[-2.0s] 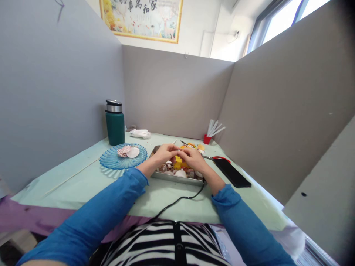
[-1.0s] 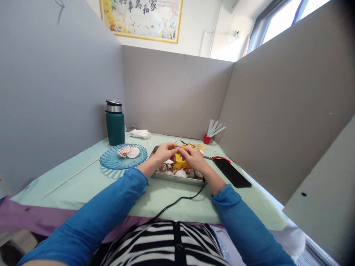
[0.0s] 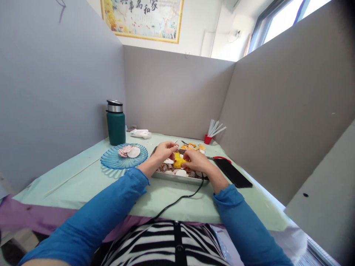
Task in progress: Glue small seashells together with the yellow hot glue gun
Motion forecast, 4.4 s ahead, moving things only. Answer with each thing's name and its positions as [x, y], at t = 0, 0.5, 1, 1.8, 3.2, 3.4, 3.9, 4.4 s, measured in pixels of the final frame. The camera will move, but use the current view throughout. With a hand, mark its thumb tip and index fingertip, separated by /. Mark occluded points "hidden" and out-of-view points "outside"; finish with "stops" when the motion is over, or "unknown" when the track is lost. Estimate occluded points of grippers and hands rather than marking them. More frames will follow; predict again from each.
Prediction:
left hand: [179, 147]/[179, 146] [178, 149]/[177, 149] [182, 154]/[177, 154] [179, 155]/[178, 154] stops
right hand: [183, 164]/[185, 161] [175, 149]/[177, 151] [175, 153]/[178, 155] stops

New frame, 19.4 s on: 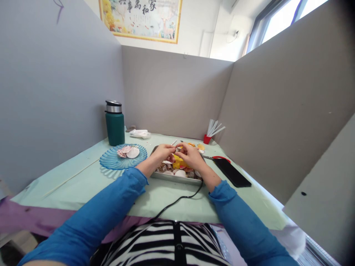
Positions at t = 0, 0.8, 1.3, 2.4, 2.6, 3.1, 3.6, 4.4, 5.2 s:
small glued seashell piece: [177, 150] [176, 150] [176, 149] [176, 149] [172, 146] [123, 143] [123, 147] hidden hidden
left hand: [176, 150]/[178, 151] [177, 150]/[177, 152] [178, 147]/[178, 149] [179, 148]/[178, 150] [175, 145]/[173, 147] [123, 145]/[121, 143] [126, 142]/[124, 143] [163, 160]/[165, 160] [162, 158]/[165, 159]
right hand: [176, 153]/[175, 148] [175, 154]/[175, 149] [177, 153]/[175, 147] [177, 152]/[176, 147] [176, 151]/[177, 145] [177, 151]/[177, 147] [178, 151]/[177, 149] [181, 165]/[183, 159] [181, 166]/[181, 160]

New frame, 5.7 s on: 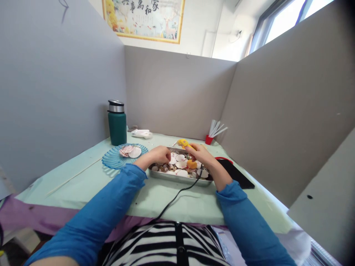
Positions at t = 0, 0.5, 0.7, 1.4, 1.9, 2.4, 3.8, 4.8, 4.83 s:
small seashell: hidden hidden hidden hidden [178, 160] [179, 156] [170, 146] stops
left hand: [167, 162]/[169, 162] [175, 166]/[178, 167] [175, 166]/[180, 165] [179, 166]/[178, 167] [176, 161]/[177, 163] [184, 158]/[179, 158] [169, 147]/[171, 147] [166, 145]/[168, 144] [166, 144]/[168, 144]

